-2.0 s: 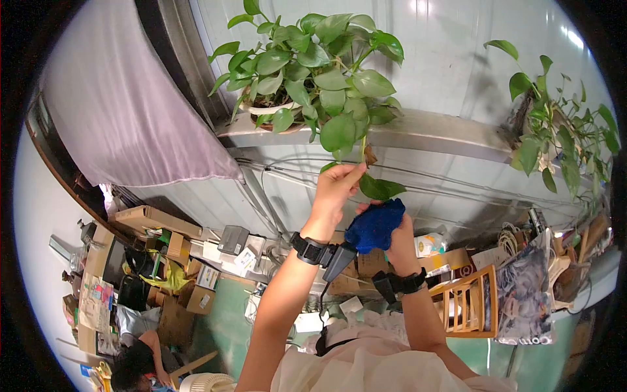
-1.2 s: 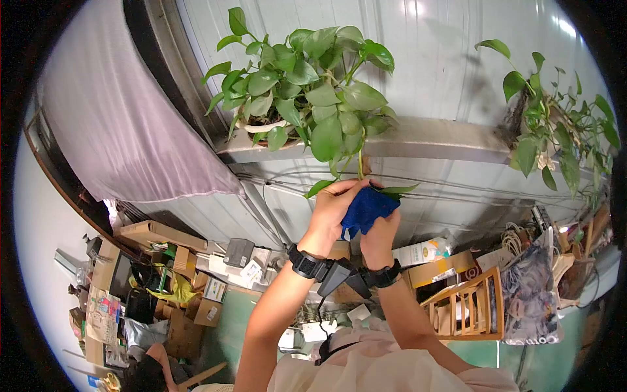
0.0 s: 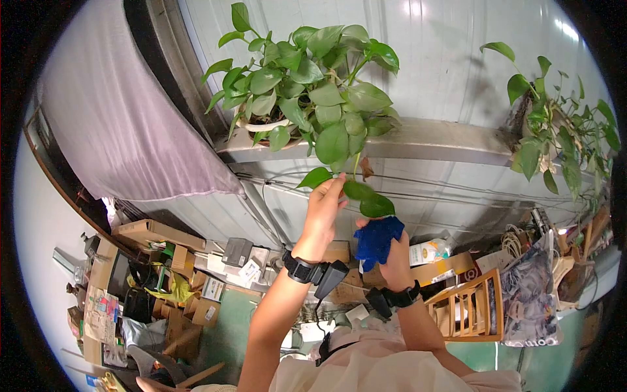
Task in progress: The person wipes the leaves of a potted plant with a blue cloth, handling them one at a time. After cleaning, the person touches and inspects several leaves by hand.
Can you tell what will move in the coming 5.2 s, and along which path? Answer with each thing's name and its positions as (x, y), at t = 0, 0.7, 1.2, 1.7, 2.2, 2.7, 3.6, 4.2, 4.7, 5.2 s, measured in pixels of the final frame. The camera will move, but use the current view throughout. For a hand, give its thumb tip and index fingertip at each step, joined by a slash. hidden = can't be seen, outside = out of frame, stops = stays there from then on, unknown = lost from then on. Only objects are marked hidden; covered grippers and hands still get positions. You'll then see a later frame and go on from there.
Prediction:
blue cloth: (377, 240) (382, 256) (349, 236) (340, 231) (345, 215) (350, 216) (358, 221) (363, 242) (385, 249) (380, 256)
left hand: (340, 175)/(350, 182) (336, 200)/(336, 198) (324, 201)/(325, 197) (329, 210)/(328, 205) (334, 224)/(336, 217) (325, 213)/(331, 212) (357, 189)/(355, 198) (347, 173)/(347, 180) (377, 251)/(374, 243) (380, 243)/(374, 238)
right hand: (380, 229)/(374, 218) (391, 238)/(373, 229) (350, 234)/(350, 206) (345, 220)/(340, 205) (347, 207)/(341, 194) (356, 209)/(344, 194) (361, 213)/(353, 201) (370, 243)/(353, 227) (378, 250)/(379, 223) (375, 258)/(380, 239)

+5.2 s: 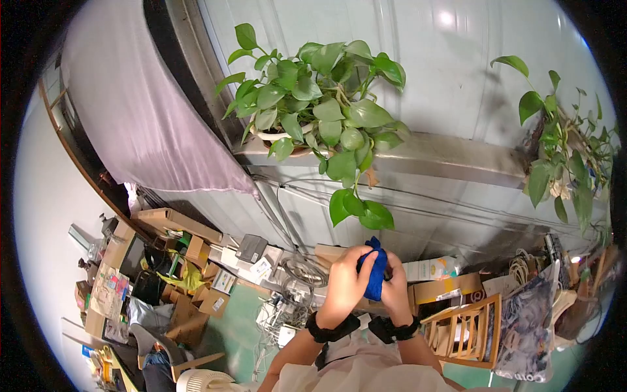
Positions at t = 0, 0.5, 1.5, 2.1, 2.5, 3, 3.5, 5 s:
blue cloth: (374, 269) (409, 273) (432, 257) (437, 210) (419, 196) (390, 195) (396, 201) (378, 206)
left hand: (374, 257)/(369, 251) (398, 253)/(393, 241) (325, 181)/(339, 165) (346, 198)/(352, 181) (354, 200)/(346, 179) (361, 204)/(349, 178) (361, 205)/(353, 175) (359, 187)/(361, 187)
right hand: (371, 270)/(379, 252) (408, 270)/(401, 264) (433, 257)/(437, 239) (459, 200)/(442, 186) (429, 180)/(412, 171) (393, 183)/(382, 175) (390, 189)/(382, 181) (377, 194)/(370, 187)

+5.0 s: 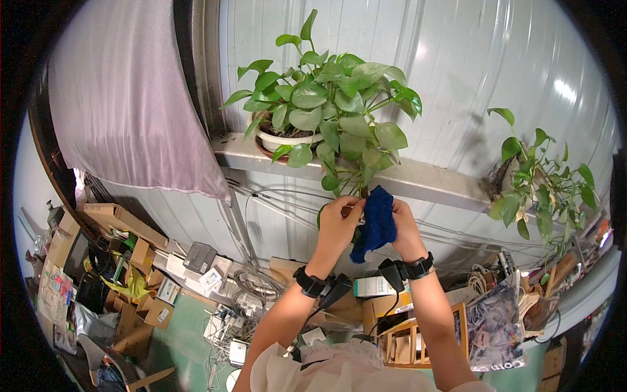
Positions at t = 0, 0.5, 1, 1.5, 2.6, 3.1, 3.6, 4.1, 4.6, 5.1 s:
blue cloth: (376, 222) (380, 226) (381, 227) (383, 226) (391, 239) (401, 249) (392, 243) (389, 227) (394, 218) (392, 218)
left hand: (361, 204)/(360, 204) (362, 200)/(359, 203) (363, 200)/(360, 201) (370, 208)/(363, 211) (377, 199)/(370, 206) (380, 193)/(377, 199) (385, 199)/(382, 201) (381, 210)/(382, 205) (381, 206)/(374, 198) (381, 205)/(383, 199)
right hand: (376, 212)/(370, 205) (379, 215)/(373, 207) (380, 215)/(374, 209) (381, 216)/(376, 210) (390, 225)/(385, 218) (406, 240)/(400, 230) (383, 246)/(390, 231) (396, 224)/(397, 211) (401, 211)/(398, 202) (395, 211)/(396, 201)

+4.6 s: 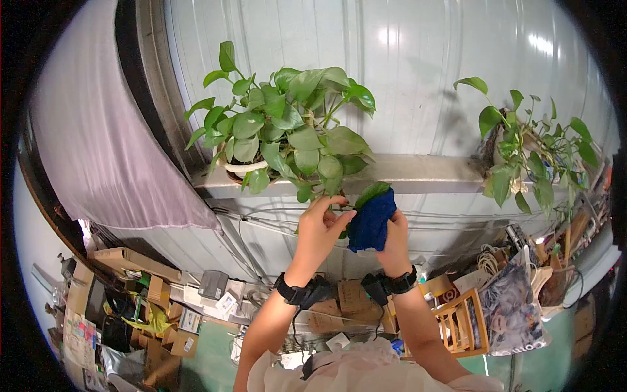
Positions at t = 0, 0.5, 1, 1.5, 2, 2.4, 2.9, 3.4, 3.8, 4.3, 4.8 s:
blue cloth: (371, 221) (370, 222) (370, 219) (381, 213) (401, 221) (418, 249) (398, 262) (384, 287) (297, 258) (324, 244) (338, 241)
left hand: (352, 213)/(344, 206) (352, 211)/(354, 205) (349, 214)/(347, 208) (351, 213)/(348, 210) (349, 215)/(348, 208) (338, 243)/(332, 223) (290, 248)/(287, 239) (309, 247)/(305, 236) (317, 256)/(317, 238) (294, 227)/(292, 218) (320, 210)/(325, 210)
right hand: (377, 213)/(372, 205) (371, 214)/(370, 203) (375, 211)/(372, 201) (386, 203)/(382, 197) (420, 212)/(410, 200) (436, 237)/(425, 225) (410, 253)/(399, 247) (391, 276)/(373, 272) (287, 264)/(289, 236) (336, 231)/(326, 217) (347, 233)/(341, 222)

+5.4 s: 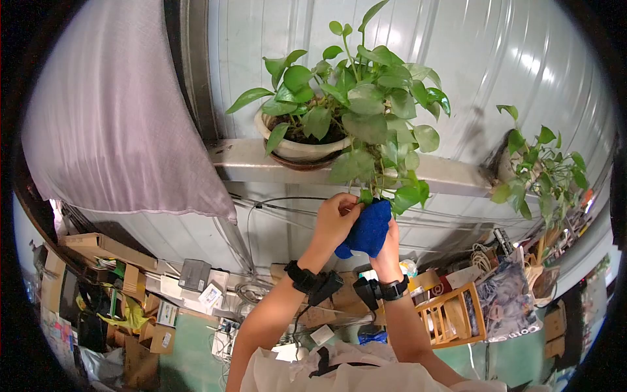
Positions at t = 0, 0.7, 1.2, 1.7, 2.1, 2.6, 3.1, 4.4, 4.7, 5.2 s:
blue cloth: (368, 228) (359, 217) (362, 217) (363, 218) (366, 220) (369, 220) (371, 217) (376, 228) (379, 243) (386, 260)
left hand: (360, 206)/(358, 204) (348, 208)/(350, 203) (349, 189)/(348, 191) (369, 186)/(362, 192) (371, 188)/(366, 190) (373, 189)/(369, 192) (372, 189)/(369, 192) (372, 192)/(367, 193) (367, 184)/(363, 188) (366, 198)/(363, 190)
right hand: (372, 216)/(369, 210) (364, 199)/(358, 196) (369, 200)/(361, 198) (371, 201)/(363, 197) (374, 203)/(364, 198) (374, 206)/(367, 201) (380, 201)/(369, 197) (379, 215)/(371, 211) (380, 235)/(374, 230) (392, 247)/(379, 240)

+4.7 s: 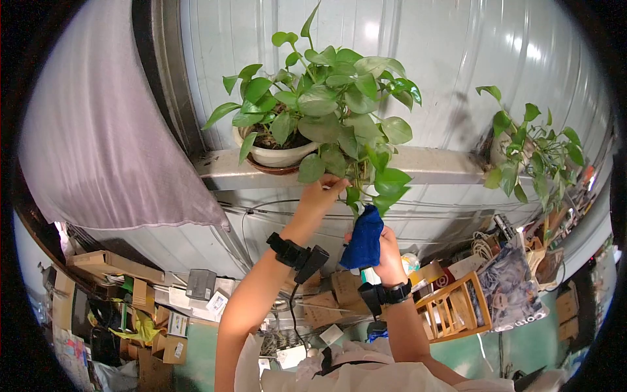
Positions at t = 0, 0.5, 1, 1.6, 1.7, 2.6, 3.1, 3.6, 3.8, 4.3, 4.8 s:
blue cloth: (363, 239) (370, 255) (380, 265) (393, 269) (394, 269) (383, 259) (376, 260) (368, 260) (371, 260) (370, 260) (375, 260)
left hand: (347, 182)/(344, 186) (340, 195)/(338, 188) (380, 179)/(366, 161) (379, 168)/(380, 176) (374, 182)/(379, 188) (370, 244)/(360, 218) (360, 251)/(350, 232) (359, 263)/(354, 243) (347, 257)/(341, 244) (364, 235)/(362, 239) (358, 233)/(359, 237)
right hand: (364, 231)/(358, 227) (375, 242)/(362, 236) (383, 257)/(370, 252) (396, 259)/(383, 255) (398, 259)/(383, 254) (389, 250)/(374, 244) (374, 280)/(374, 246) (369, 248)/(360, 246) (372, 248)/(361, 245) (369, 253)/(363, 249) (374, 252)/(364, 252)

